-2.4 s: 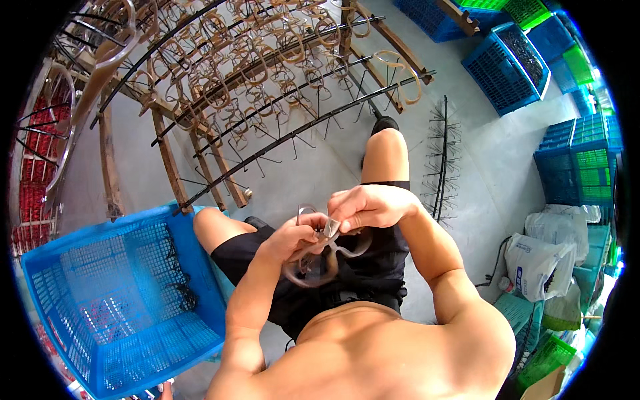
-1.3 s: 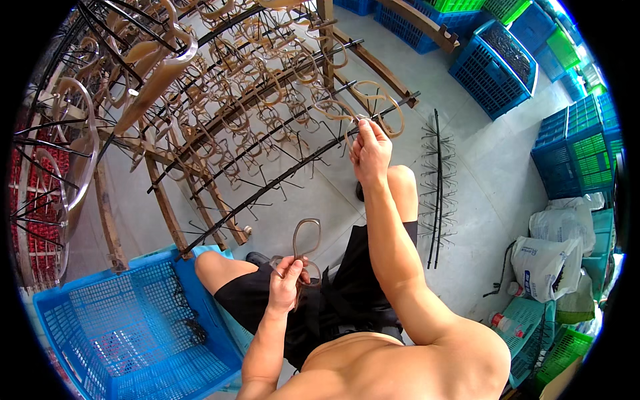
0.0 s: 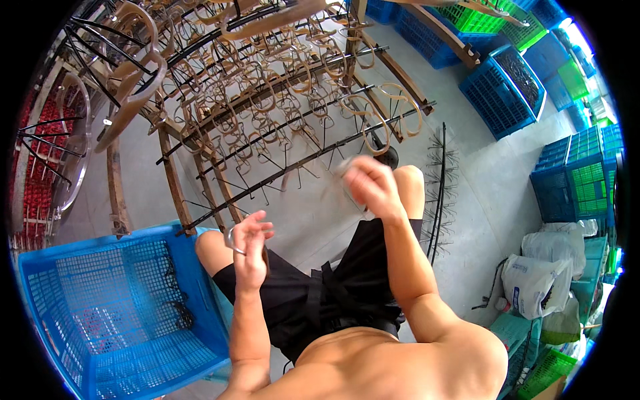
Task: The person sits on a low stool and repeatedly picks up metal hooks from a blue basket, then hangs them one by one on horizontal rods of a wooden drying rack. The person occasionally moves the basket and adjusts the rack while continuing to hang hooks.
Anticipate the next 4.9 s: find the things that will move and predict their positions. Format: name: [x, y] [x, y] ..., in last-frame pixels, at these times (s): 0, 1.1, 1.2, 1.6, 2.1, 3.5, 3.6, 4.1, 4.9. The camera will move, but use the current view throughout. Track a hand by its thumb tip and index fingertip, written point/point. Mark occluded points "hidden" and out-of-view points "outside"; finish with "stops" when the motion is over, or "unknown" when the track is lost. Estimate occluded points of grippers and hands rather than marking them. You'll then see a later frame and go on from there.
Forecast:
black rod with wire prongs: [305, 160] [305, 160] [305, 160] [305, 160] [299, 167] [299, 170] [300, 167] [292, 161] [292, 161]
brown eyeglass frame: [340, 185] [318, 136] [318, 136] [329, 137] stops
brown eyeglass frame: [247, 248] [292, 269] [289, 265] [270, 239] [296, 152] [285, 159] [287, 155] hidden hidden
left hand: [263, 235]/[265, 233] [289, 264]/[292, 260] [286, 264]/[289, 257] [272, 248]/[269, 241] [215, 227]/[202, 222] [203, 216]/[205, 213] [203, 215]/[205, 212] [175, 255]/[171, 255] [169, 279]/[172, 270]
right hand: [349, 176]/[346, 176] [329, 135]/[328, 138] [332, 134]/[330, 135] [318, 176]/[328, 157] [312, 152]/[306, 157] [297, 155]/[293, 161] [299, 153]/[295, 159] [312, 159]/[319, 141] [184, 264]/[172, 250]

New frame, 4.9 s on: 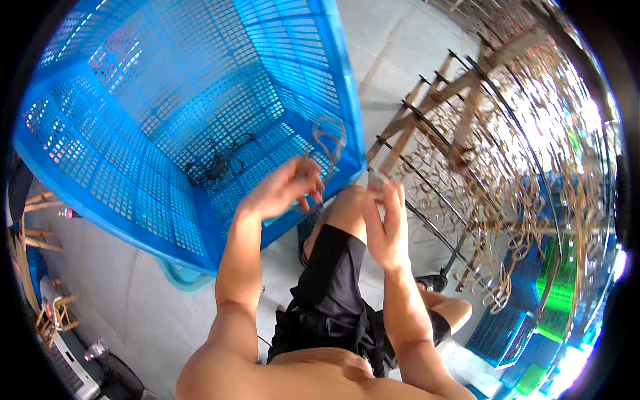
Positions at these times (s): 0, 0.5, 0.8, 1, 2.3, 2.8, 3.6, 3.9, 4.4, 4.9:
black rod with wire prongs: [435, 228] [435, 228] [435, 228] [435, 228] [441, 241] [449, 245] stops
brown eyeglass frame: [328, 145] [405, 281] [426, 291] [432, 315] [452, 231] [453, 231] [451, 220] [450, 221] [449, 220] [455, 225]
brown eyeglass frame: [322, 165] [368, 288] [369, 272] [360, 292] [400, 201] [400, 202] [408, 229] [415, 228] [407, 229] [423, 223]
left hand: [312, 178]/[316, 172] [359, 281]/[380, 261] [357, 259]/[371, 243] [361, 270]/[371, 263] [407, 193]/[404, 191] [409, 194]/[404, 193] [421, 211]/[424, 211] [424, 215]/[425, 218] [417, 220]/[420, 221] [430, 218]/[425, 220]
right hand: [365, 206]/[374, 184] [420, 255]/[425, 248] [432, 271]/[432, 269] [427, 290]/[427, 290] [451, 238]/[444, 233] [452, 236]/[442, 234] [444, 228]/[437, 225] [446, 230]/[436, 231] [440, 229]/[438, 224] [448, 231]/[441, 225]

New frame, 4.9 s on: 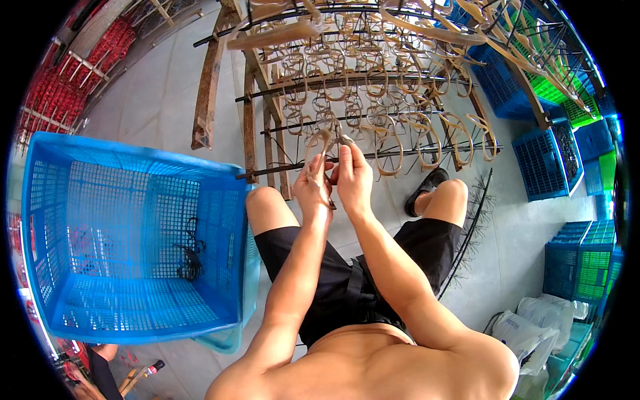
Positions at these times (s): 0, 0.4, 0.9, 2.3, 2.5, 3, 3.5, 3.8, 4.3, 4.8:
brown eyeglass frame: [335, 142] [377, 165] stops
brown eyeglass frame: [320, 165] [330, 194] [301, 180] [295, 178] hidden hidden hidden hidden hidden [345, 168]
brown eyeglass frame: hidden hidden hidden hidden hidden hidden [176, 231] [198, 231] [255, 244] [395, 190]
brown eyeglass frame: hidden hidden hidden hidden hidden hidden [181, 232] [219, 246] [275, 252] [371, 232]
brown eyeglass frame: hidden hidden hidden hidden hidden hidden [182, 234] [219, 250] [246, 258] [369, 237]
left hand: [317, 157]/[323, 159] [313, 187]/[305, 179] [247, 174]/[241, 161] [280, 164]/[287, 173] [226, 188]/[227, 193] [201, 250]/[197, 252] [178, 232]/[181, 230] [217, 241]/[217, 233] [231, 262]/[242, 255] [375, 238]/[376, 224]
right hand: [343, 150]/[337, 151] [344, 208]/[362, 179] [308, 183]/[306, 184] [300, 161]/[305, 156] [316, 187]/[319, 181] [325, 205]/[328, 209] [246, 235]/[245, 221] [226, 237]/[220, 226] [294, 209]/[291, 176] [393, 205]/[389, 197]

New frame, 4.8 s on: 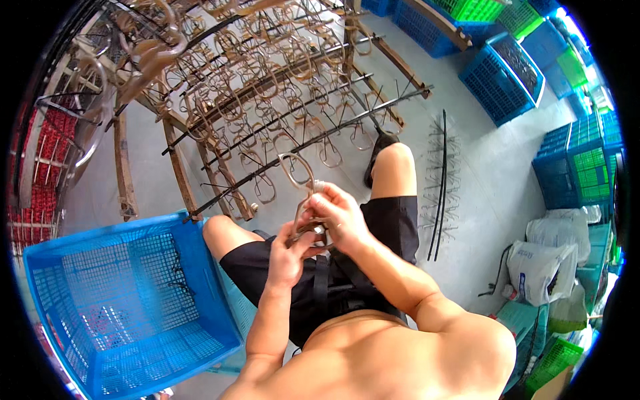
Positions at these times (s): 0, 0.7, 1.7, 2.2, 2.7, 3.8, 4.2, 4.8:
brown eyeglass frame: [302, 185] [416, 85] [405, 87] stops
brown eyeglass frame: [305, 230] [324, 228] [331, 213] [333, 199] [338, 198] [350, 182] [317, 175] [360, 185]
brown eyeglass frame: [305, 235] [318, 234] [330, 223] [327, 207] [331, 208] [334, 182] [309, 181] [325, 198]
left hand: [310, 235]/[310, 220] [302, 224]/[316, 227] [320, 232]/[318, 218] [315, 210]/[321, 214] [319, 208]/[324, 209] [338, 200]/[333, 199] [295, 194]/[306, 198] [317, 202]/[336, 202]
right hand: [315, 197]/[310, 190] [435, 89]/[427, 90] [421, 90]/[415, 92] [419, 89]/[414, 89] [417, 89]/[411, 90] [352, 192]/[349, 184] [329, 220]/[331, 189] [374, 220]/[369, 216]

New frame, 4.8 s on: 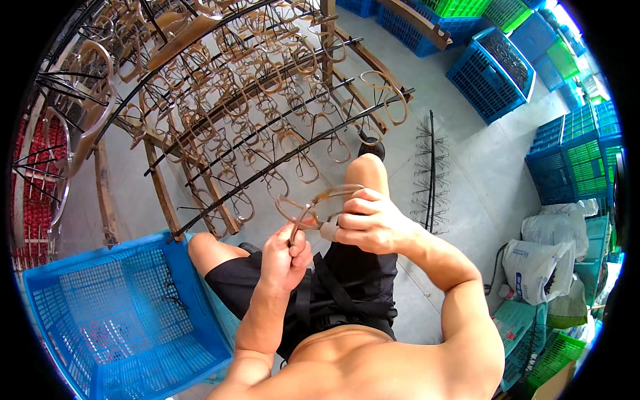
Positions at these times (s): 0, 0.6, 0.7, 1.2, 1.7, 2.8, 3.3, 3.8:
brown eyeglass frame: [330, 205] [356, 105] [352, 106] [346, 105] [347, 110] stops
brown eyeglass frame: [298, 217] [301, 217] [299, 217] [309, 211] [300, 202] [315, 125] [304, 129] [311, 122]
left hand: [290, 221]/[309, 221] [289, 239]/[297, 233] [286, 238]/[293, 232] [294, 231]/[301, 227] [287, 228]/[294, 223] [185, 220]/[190, 219] [185, 223]/[193, 221] [191, 218]/[198, 217]
right hand: [348, 239]/[341, 236] [374, 112]/[369, 107] [370, 111]/[365, 106] [366, 113]/[359, 109] [359, 112]/[356, 109] [337, 126]/[328, 128] [317, 132]/[314, 135] [330, 119]/[324, 122]

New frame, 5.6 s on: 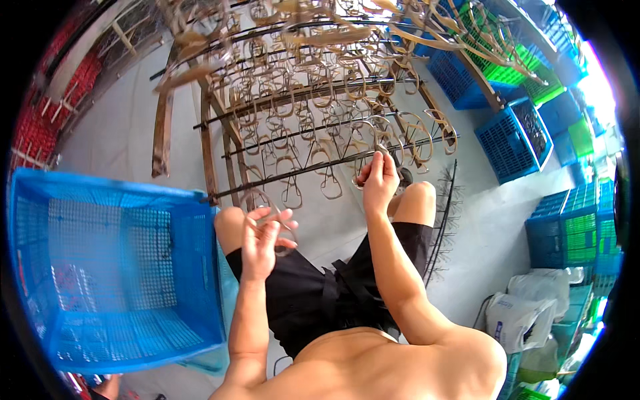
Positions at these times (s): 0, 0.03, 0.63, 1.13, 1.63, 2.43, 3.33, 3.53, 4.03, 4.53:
black rod with wire prongs: [330, 164] [330, 164] [330, 164] [332, 163] [328, 161] [311, 169] [311, 171] [301, 170] [312, 169] [312, 169]
brown eyeglass frame: [368, 148] [368, 148] [344, 146] [337, 148] [345, 151] [345, 151] [345, 151] [345, 151] hidden hidden
brown eyeglass frame: [268, 220] [273, 223] [270, 190] [259, 189] [292, 183] [307, 160] [303, 160] [305, 157] hidden hidden
brown eyeglass frame: hidden hidden hidden hidden hidden hidden [164, 243] [164, 243] [164, 243] [198, 244]
left hand: [267, 224]/[268, 211] [276, 221]/[278, 208] [272, 195]/[277, 191] [259, 193]/[264, 188] [282, 193]/[288, 184] [239, 189]/[241, 189] [245, 188]/[245, 189] [239, 190]/[239, 190] [175, 248]/[171, 245] [188, 250]/[194, 249]
right hand: [373, 157]/[365, 161] [377, 152]/[368, 155] [359, 149]/[351, 149] [350, 153]/[345, 152] [313, 198]/[309, 185] [323, 160]/[315, 164] [315, 161]/[310, 162] [317, 157]/[311, 158] [316, 228]/[312, 211] [214, 244]/[196, 219]

